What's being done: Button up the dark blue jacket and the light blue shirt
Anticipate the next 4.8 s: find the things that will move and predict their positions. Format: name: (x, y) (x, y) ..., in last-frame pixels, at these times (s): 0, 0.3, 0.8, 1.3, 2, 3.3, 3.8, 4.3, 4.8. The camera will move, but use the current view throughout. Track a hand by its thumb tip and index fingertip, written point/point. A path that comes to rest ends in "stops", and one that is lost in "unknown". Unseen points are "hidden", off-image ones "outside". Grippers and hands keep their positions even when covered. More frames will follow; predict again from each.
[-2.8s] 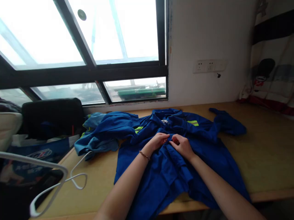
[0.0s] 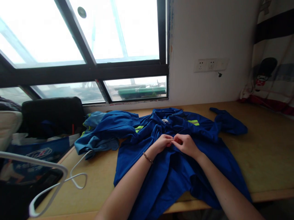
dark blue jacket with reflective stripes: (172, 153) (172, 153) (172, 154) (171, 155) (171, 156) (171, 156) (170, 126) (83, 102) (108, 127)
left hand: (176, 141)/(173, 143) (174, 139)/(173, 142) (174, 139)/(173, 140) (169, 141)/(173, 137) (176, 150)/(174, 147) (175, 146)/(165, 123) unknown
right hand: (173, 142)/(175, 143) (174, 145)/(175, 144) (172, 144)/(175, 147) (177, 150)/(173, 144) (176, 147)/(179, 146) (174, 141)/(170, 137) (177, 126)/(172, 115) (193, 133)/(189, 133) (193, 136)/(189, 135)

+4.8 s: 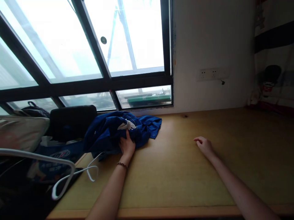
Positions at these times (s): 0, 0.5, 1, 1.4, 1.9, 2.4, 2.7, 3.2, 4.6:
left hand: (134, 138)/(127, 130) (155, 146)/(160, 142) (155, 146)/(158, 144) stops

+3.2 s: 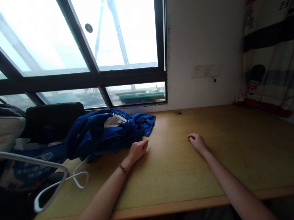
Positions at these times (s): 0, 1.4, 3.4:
right hand: (191, 138)/(187, 138) (191, 138)/(187, 138) (181, 133)/(173, 132)

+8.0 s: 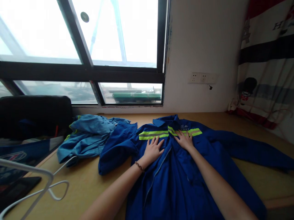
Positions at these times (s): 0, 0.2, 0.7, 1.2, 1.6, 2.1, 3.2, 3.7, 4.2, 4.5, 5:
left hand: (164, 149)/(164, 140) (159, 142)/(161, 135) (175, 159)/(172, 155) (174, 145)/(176, 140) (172, 148)/(174, 142) (170, 140)/(169, 138) (171, 140)/(171, 139) (170, 135)/(170, 137) (169, 133)/(169, 134) (171, 134)/(168, 137) (167, 135)/(165, 135)
right hand: (174, 137)/(176, 132) (175, 139)/(176, 135) (175, 140)/(174, 137) (182, 134)/(179, 134) (181, 135)/(178, 132) (177, 136)/(174, 134) (180, 135)/(178, 131) (177, 137)/(174, 133) unknown

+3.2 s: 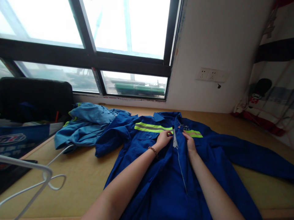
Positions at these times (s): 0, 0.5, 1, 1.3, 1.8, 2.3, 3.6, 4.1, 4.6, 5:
dark blue jacket with reflective stripes: (173, 164) (172, 164) (172, 164) (172, 164) (172, 164) (172, 164) (169, 158) (168, 160) stops
left hand: (173, 137)/(172, 135) (171, 132)/(171, 134) (171, 129)/(170, 131) (173, 131)/(169, 133) (168, 131)/(166, 131) (167, 132)/(166, 128) (165, 125)/(166, 122) (163, 144)/(166, 141) (170, 153)/(175, 149) (171, 150)/(172, 149)

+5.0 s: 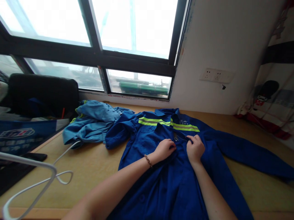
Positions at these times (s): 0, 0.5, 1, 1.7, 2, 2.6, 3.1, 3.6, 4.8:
left hand: (175, 149)/(176, 148) (171, 145)/(171, 144) (172, 138)/(171, 134) (176, 141)/(173, 138) (175, 140)/(173, 137) (176, 139)/(174, 140) (172, 139)/(168, 136) (174, 140)/(169, 136) (166, 135)/(168, 132)
right hand: (189, 141)/(186, 136) (174, 141)/(171, 141) (177, 138)/(174, 137) (177, 139)/(175, 138) (178, 138)/(176, 137) (174, 141)/(176, 141) (173, 140)/(175, 138) (176, 137)/(176, 141) (178, 148)/(179, 149)

